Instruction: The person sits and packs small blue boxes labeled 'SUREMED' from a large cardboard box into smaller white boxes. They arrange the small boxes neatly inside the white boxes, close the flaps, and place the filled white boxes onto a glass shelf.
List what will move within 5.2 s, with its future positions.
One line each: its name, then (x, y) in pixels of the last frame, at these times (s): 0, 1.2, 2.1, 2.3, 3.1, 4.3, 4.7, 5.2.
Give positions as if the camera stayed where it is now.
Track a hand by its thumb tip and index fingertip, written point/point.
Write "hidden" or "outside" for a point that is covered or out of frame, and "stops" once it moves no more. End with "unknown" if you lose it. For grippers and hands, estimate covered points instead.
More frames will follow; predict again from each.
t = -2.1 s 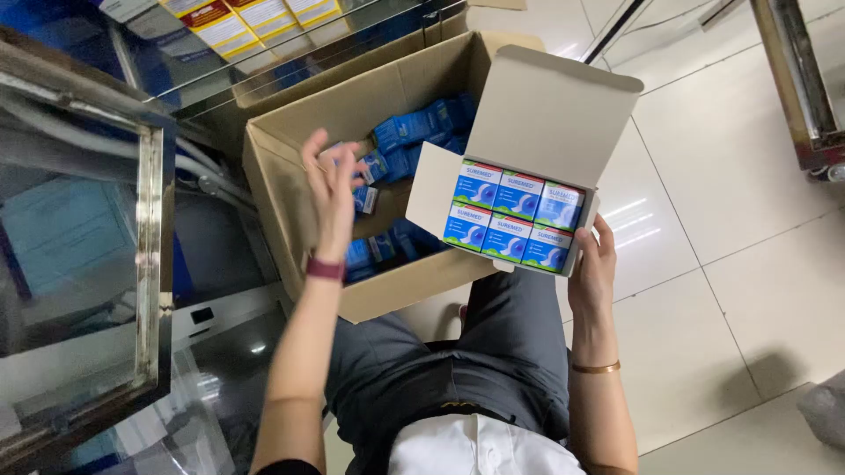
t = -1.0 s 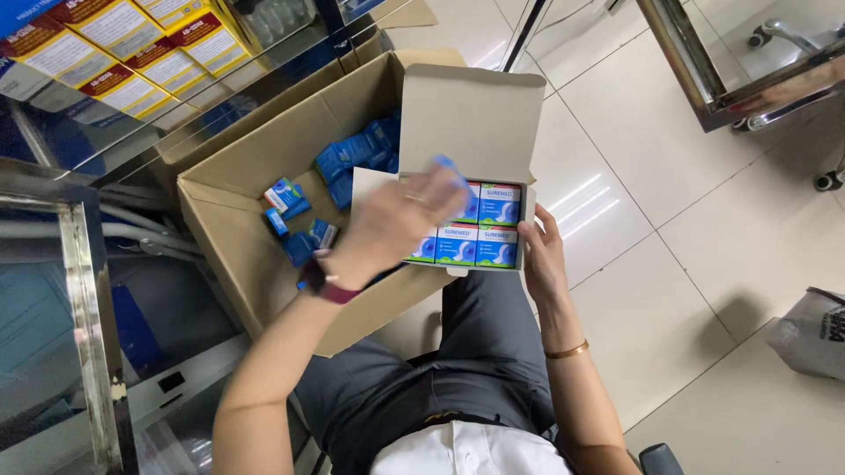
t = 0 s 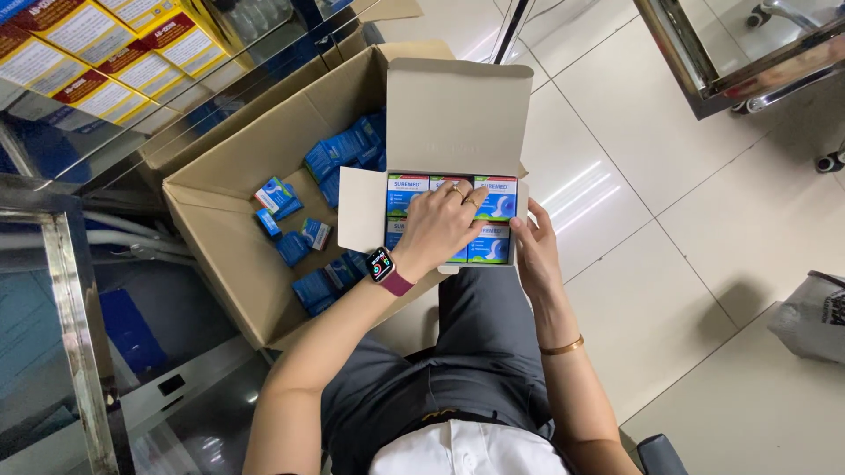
small blue SUREMED box: (316, 234) (284, 182) (468, 246) (483, 247) (495, 244) (485, 243) stops
small blue SUREMED box: (275, 197) (275, 197) (275, 197) (275, 197) (279, 192) (442, 201) (446, 195) (447, 191)
left hand: (482, 225)/(483, 190) (301, 187)/(267, 167) (460, 245)/(443, 223) (468, 249)/(456, 228) (292, 202)/(269, 190) (427, 227)/(439, 189) (440, 221)/(435, 190) (274, 181)/(265, 176)
right hand: (513, 218)/(523, 197) (504, 223)/(520, 199) (507, 222)/(519, 201) (508, 222)/(518, 200) (498, 232)/(520, 200) stops

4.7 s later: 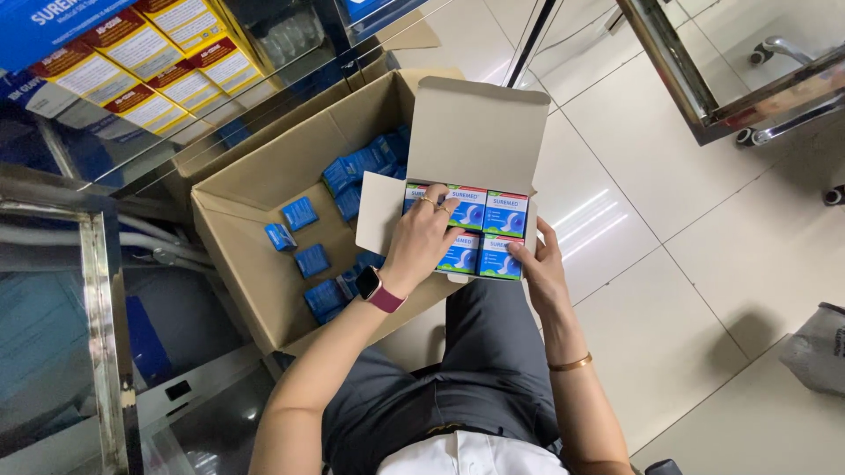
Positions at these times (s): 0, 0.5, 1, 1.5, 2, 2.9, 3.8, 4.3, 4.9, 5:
small blue SUREMED box: (312, 260) (312, 260) (341, 245) (383, 224) (443, 245) (445, 252) (462, 254) stops
left hand: (459, 232)/(455, 202) (299, 192)/(291, 188) (317, 229)/(313, 214) (363, 246)/(376, 216) (411, 245)/(442, 220) (427, 252)/(404, 266) (427, 255)/(408, 242) (343, 266)/(339, 254) (328, 301)/(326, 283) (326, 302)/(325, 282)

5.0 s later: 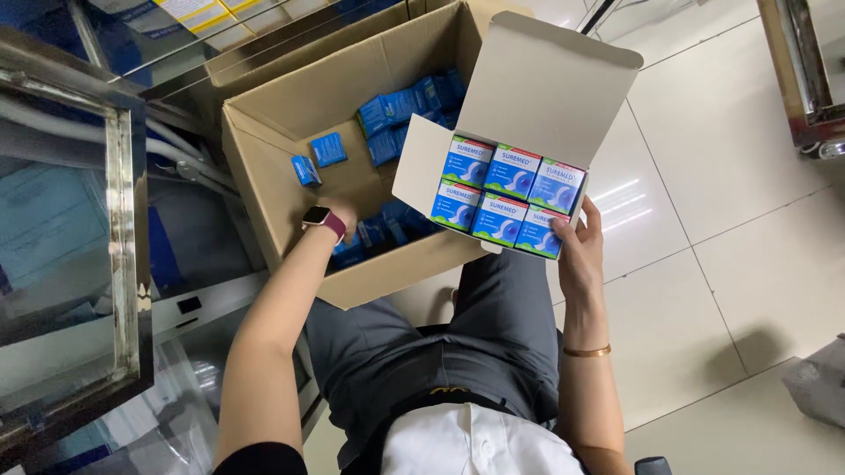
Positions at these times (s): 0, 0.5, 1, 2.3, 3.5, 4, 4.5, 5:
small blue SUREMED box: hidden (351, 144) (471, 167) (475, 160) (468, 162) (468, 160) (469, 158) hidden
small blue SUREMED box: (305, 170) (305, 170) (305, 170) hidden (459, 209) (456, 205) (457, 203) hidden
left hand: (343, 245)/(343, 224) (338, 153)/(327, 131) (452, 200)/(459, 186) (323, 157)/(321, 151) (480, 237)/(445, 211) (444, 220)/(368, 186) (446, 215)/(433, 201) (454, 215)/(456, 192)
right hand: (555, 219)/(576, 194) (557, 218)/(576, 193) (554, 222)/(574, 195) (561, 220)/(581, 194) (555, 221)/(572, 195) (553, 219)/(571, 193) (553, 219)/(571, 193) (637, 219)/(600, 192)

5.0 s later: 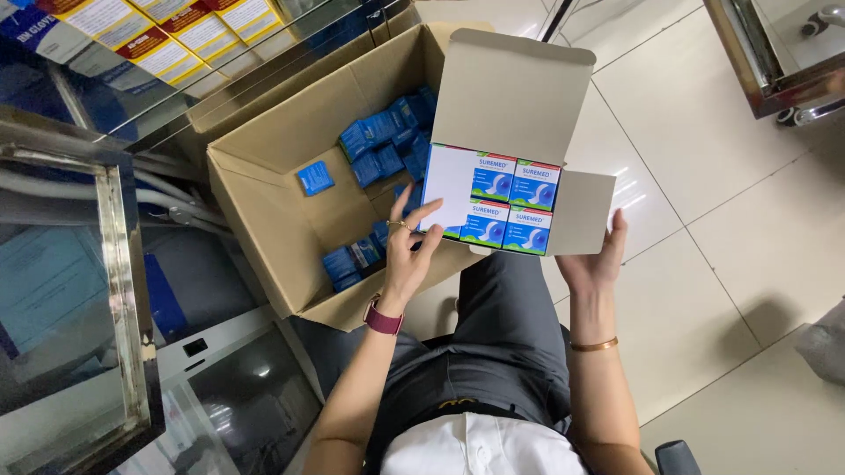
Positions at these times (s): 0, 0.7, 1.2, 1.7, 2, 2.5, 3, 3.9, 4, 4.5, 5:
SUREMED display carton with hinged lid: (491, 198) (498, 185) (492, 194) (489, 190) (490, 188) (490, 185) (490, 190) (487, 189) (485, 191) (486, 193) (439, 225)
left hand: (439, 226)/(439, 204) (430, 225)/(410, 222) (464, 231)/(466, 235) (461, 228)/(461, 238) (463, 228)/(460, 240) (464, 230)/(466, 239) (460, 227)/(459, 226) (450, 219)/(442, 208) (446, 220)/(435, 206) (408, 221)/(394, 210) (387, 246)/(363, 207)
right hand: (620, 209)/(581, 187) (553, 177)/(551, 169) (584, 192)/(558, 183) (461, 228)/(455, 152) (466, 230)/(452, 159) (453, 214)/(447, 166) (458, 209)/(451, 168) (452, 240)/(448, 167) (458, 237)/(447, 166) (473, 236)/(464, 141) (444, 281)/(393, 191)

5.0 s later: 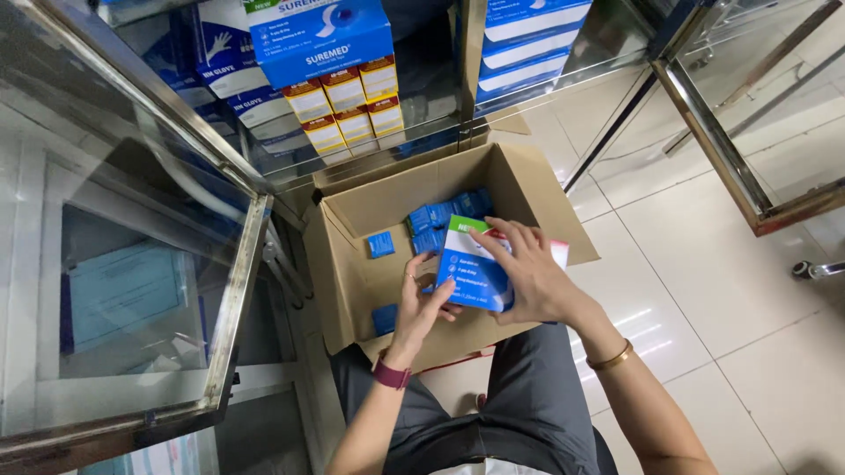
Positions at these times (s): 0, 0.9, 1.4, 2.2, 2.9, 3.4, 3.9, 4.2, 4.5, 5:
SUREMED display carton with hinged lid: (499, 268) (315, 37) (332, 4) (318, 6) (318, 6) (318, 6) (318, 6) (318, 6) hidden hidden
SUREMED display carton with hinged lid: (537, 13) (537, 13) (537, 13) (537, 13) (542, 35) (574, 246) (529, 270) (517, 267) (525, 278) (537, 280)
left hand: (450, 283)/(431, 253) (245, 49)/(245, 41) (264, 5)/(274, 12) (329, 163)/(313, 147) (398, 287)/(394, 279) (495, 296)/(461, 255) (500, 285)/(477, 248) (459, 262)/(460, 277) (459, 256)/(465, 254) (487, 263)/(466, 244)
right hand: (497, 316)/(474, 231) (550, 303)/(563, 267) (545, 304)/(547, 278) (538, 155)/(556, 122) (592, 1)/(585, 3) (654, 109)/(648, 103) (568, 187)/(572, 159) (534, 288)/(539, 239) (616, 303)/(607, 269) (579, 294)/(595, 267)

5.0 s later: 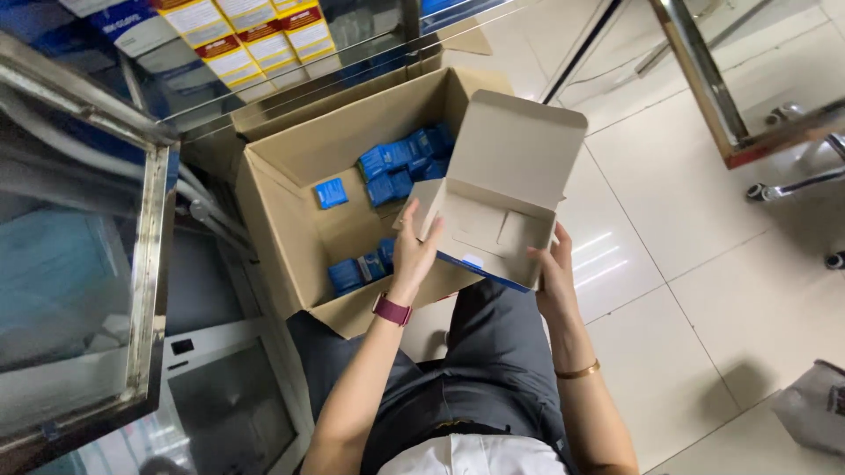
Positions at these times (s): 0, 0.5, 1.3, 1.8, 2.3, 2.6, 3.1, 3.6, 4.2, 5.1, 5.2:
SUREMED display carton with hinged lid: (491, 235) (492, 240) (475, 234) (477, 223) (478, 234) (476, 224) (480, 222) (479, 219) (479, 221) (481, 218) (487, 217)
small blue SUREMED box: (330, 193) (330, 193) (338, 138) (522, 217) (514, 226) (513, 219) (516, 220) (519, 218) stops
small blue SUREMED box: hidden hidden hidden hidden hidden hidden (350, 193) (496, 236) (507, 250) (507, 259) (511, 256)
left hand: (437, 220)/(414, 199) (430, 217)/(417, 216) (351, 158)/(330, 124) (509, 239)/(512, 207) (335, 195)/(341, 192) (353, 221)/(348, 218) (348, 205)/(334, 193) (477, 248)/(493, 230) (493, 263)/(494, 249) (472, 261)/(470, 256) (471, 261)/(470, 247)

